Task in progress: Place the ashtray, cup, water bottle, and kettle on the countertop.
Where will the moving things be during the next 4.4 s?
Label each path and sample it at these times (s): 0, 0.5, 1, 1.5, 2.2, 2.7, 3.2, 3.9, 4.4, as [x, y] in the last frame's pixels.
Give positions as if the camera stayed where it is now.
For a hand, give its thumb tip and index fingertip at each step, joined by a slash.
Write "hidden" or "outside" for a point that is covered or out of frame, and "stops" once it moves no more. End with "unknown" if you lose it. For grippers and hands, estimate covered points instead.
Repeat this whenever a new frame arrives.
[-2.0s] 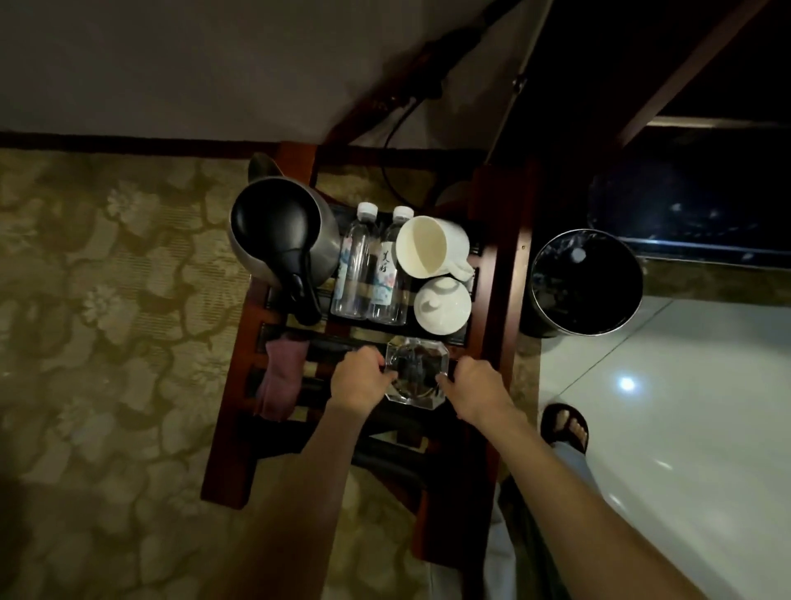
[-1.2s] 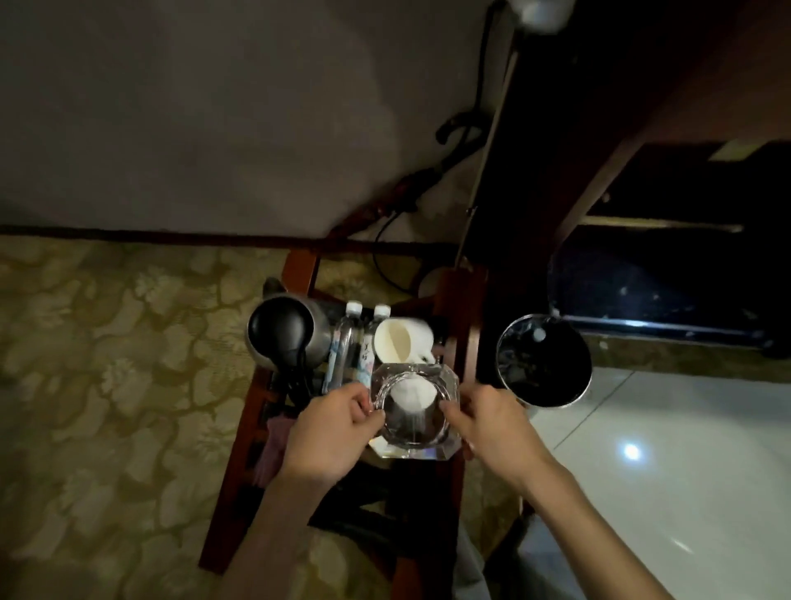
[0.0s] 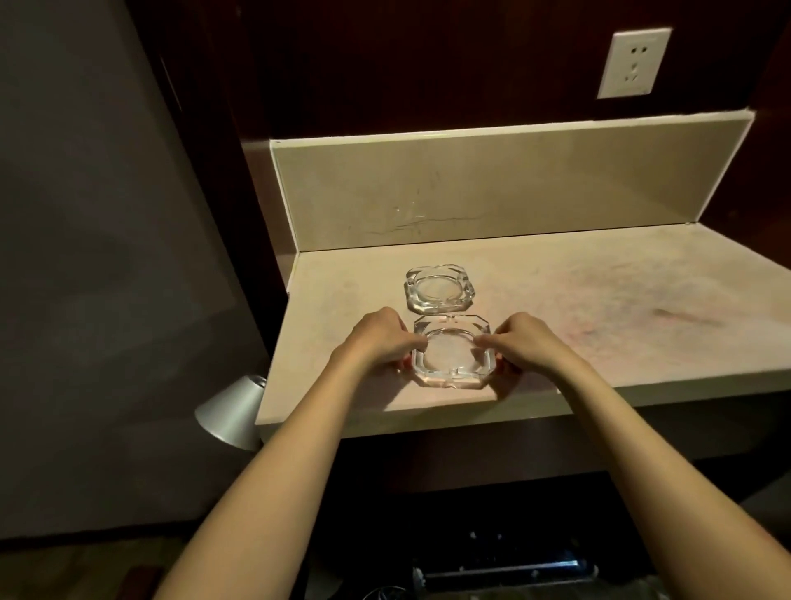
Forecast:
white ceramic mug: outside outside outside outside outside outside outside [258, 487] [395, 324]
white ceramic mug lid: outside outside outside outside outside outside outside [130, 562] [290, 383]
left hand: [423, 342]/[411, 356] [401, 354]/[390, 346] [142, 578]/[144, 550] outside outside outside outside [127, 554]/[110, 540] [301, 371]/[285, 361]
right hand: [473, 339]/[486, 358] [467, 328]/[488, 322] [213, 543]/[234, 509] outside outside outside outside [277, 517]/[293, 513] [435, 332]/[424, 344]

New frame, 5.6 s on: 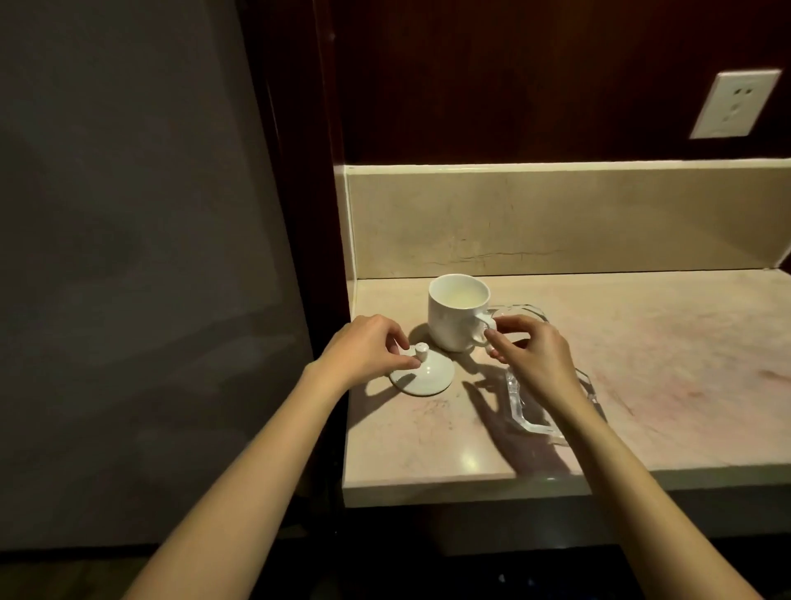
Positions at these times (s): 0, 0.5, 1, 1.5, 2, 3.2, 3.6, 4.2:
left hand: [424, 361]/[407, 350] [362, 470]/[352, 443] outside outside outside outside outside outside
right hand: [486, 327]/[488, 321] [422, 459]/[423, 425] outside outside outside outside outside outside

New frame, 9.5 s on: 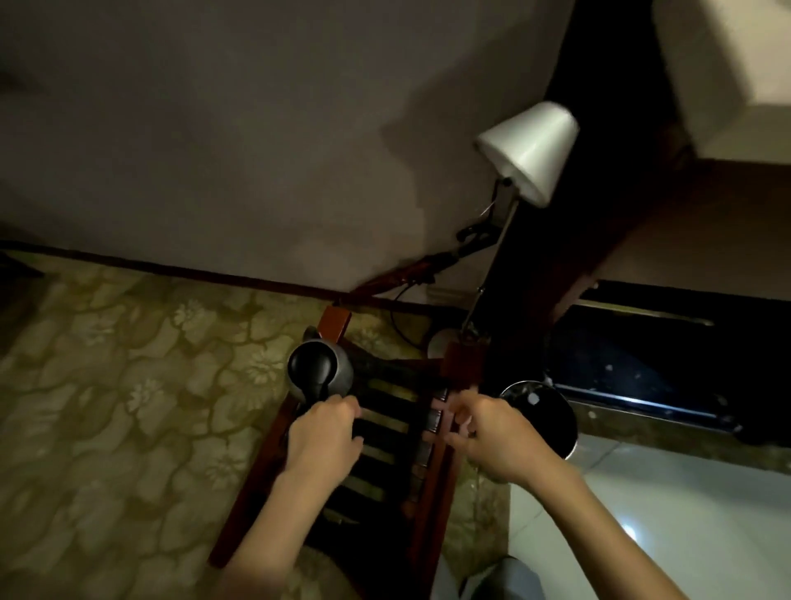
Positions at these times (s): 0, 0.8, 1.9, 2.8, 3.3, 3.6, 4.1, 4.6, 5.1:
steel and black electric kettle: [319, 370] [313, 371] [514, 302] hidden hidden hidden hidden outside outside
left hand: [367, 427]/[365, 404] [328, 413]/[324, 408] [571, 396]/[559, 352] unknown
right hand: [442, 431]/[446, 405] [351, 451]/[360, 435] [484, 446]/[485, 368] unknown

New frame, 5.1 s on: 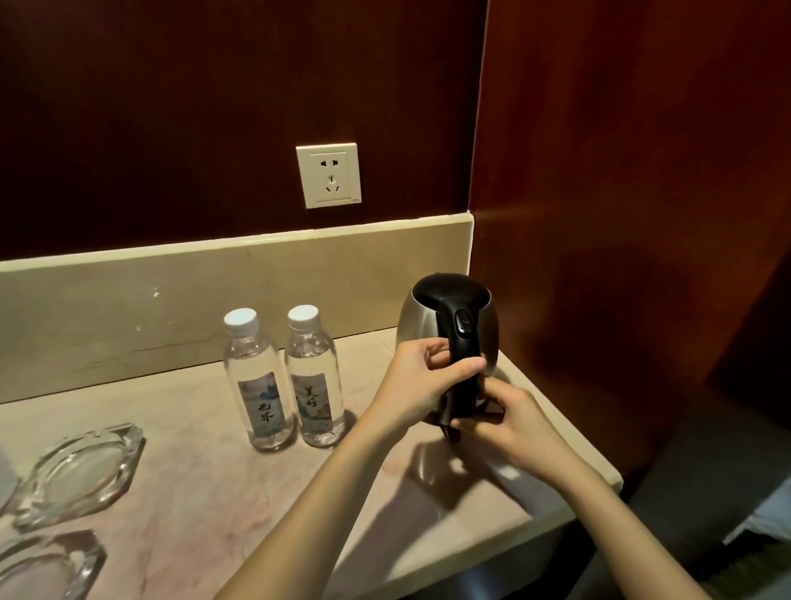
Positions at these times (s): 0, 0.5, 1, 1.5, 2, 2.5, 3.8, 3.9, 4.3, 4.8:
clear water bottle with white cap: [257, 381] [257, 381] [257, 381] [257, 381] [254, 381] [219, 388] [367, 355] [363, 353] stops
clear water bottle with white cap: [314, 377] [314, 377] [314, 377] [314, 377] [313, 377] [285, 352] [286, 344] stops
steel and black electric kettle: [447, 344] [447, 337] [443, 342] [443, 342] [443, 342] [443, 342] [443, 346] [441, 347] [443, 373] [393, 439]
left hand: [478, 361]/[477, 358] [437, 398]/[436, 375] [275, 484]/[275, 459] [214, 461]/[215, 437] [265, 399]/[246, 345] [231, 399]/[212, 354] [378, 367]/[362, 328] [374, 360]/[357, 325] [376, 369]/[359, 323] [309, 414]/[311, 373]
right hand: [455, 422]/[450, 389] [459, 408]/[460, 384] [392, 443]/[391, 423] [320, 457]/[326, 444] [285, 379]/[307, 328] [264, 351]/[278, 312] [444, 367]/[442, 353] [444, 367]/[441, 354] [448, 412]/[442, 380] [377, 527]/[377, 480]

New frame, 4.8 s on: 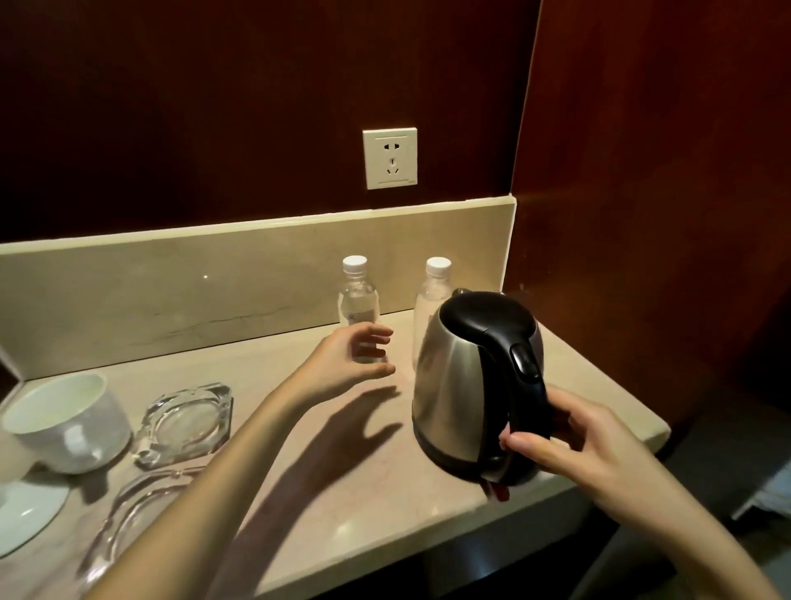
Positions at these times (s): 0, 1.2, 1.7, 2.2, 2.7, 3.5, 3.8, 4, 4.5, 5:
clear water bottle with white cap: [431, 304] [431, 304] [431, 304] [431, 304] [459, 303] [513, 249] [521, 247] [525, 246] [548, 245] [548, 245]
clear water bottle with white cap: [358, 304] [358, 304] [358, 304] [358, 304] [394, 306] [477, 262] [483, 261] [486, 260] stops
steel and black electric kettle: [478, 386] [273, 350] stops
left hand: [393, 369]/[391, 334] [231, 449]/[239, 411] [354, 444]/[340, 424] [387, 294]/[337, 238] [405, 280]/[386, 257] [491, 240]/[468, 220] [496, 239]/[473, 221] [500, 239]/[474, 220] [478, 272]/[460, 253] [433, 351]/[420, 335]
right hand: [503, 437]/[490, 407] [245, 383]/[254, 370] [428, 328]/[430, 329] [442, 307]/[447, 269] [446, 305]/[451, 276] [498, 255]/[508, 223] [506, 247]/[504, 209] [507, 248]/[503, 208] [506, 248]/[502, 221] [472, 335]/[455, 310]

